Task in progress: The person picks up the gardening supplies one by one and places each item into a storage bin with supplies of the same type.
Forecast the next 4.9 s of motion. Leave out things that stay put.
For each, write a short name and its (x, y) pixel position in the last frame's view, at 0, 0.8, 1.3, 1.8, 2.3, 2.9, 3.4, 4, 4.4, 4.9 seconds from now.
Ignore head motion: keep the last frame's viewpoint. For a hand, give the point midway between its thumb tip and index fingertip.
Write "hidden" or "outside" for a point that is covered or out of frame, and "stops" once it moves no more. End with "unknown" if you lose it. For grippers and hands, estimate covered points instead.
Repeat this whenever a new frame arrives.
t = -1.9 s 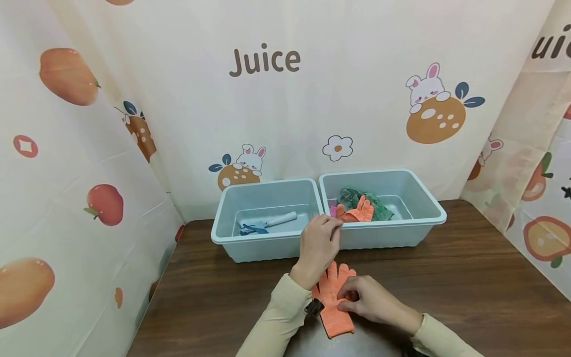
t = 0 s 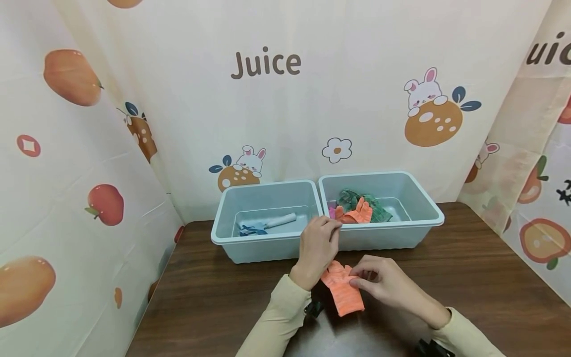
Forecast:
orange gardening glove: (343, 286) (348, 276) (357, 265) (363, 258) (367, 247) (370, 227) (368, 208) (364, 198) (359, 199) (357, 199)
right hand: (350, 283) (358, 274) (368, 264) (373, 255) (379, 244) (384, 224) (383, 206) (378, 194) (371, 191) (369, 190)

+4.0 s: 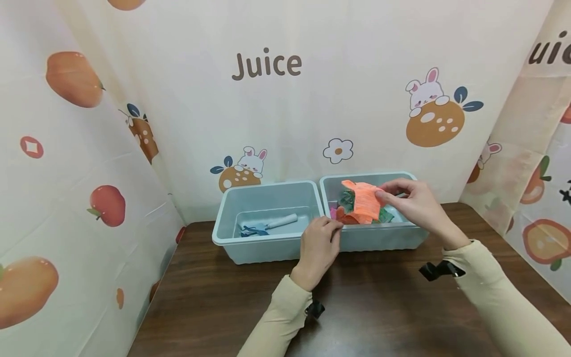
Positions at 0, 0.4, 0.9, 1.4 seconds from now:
orange gardening glove: (365, 199) (360, 199) (358, 200) (355, 208)

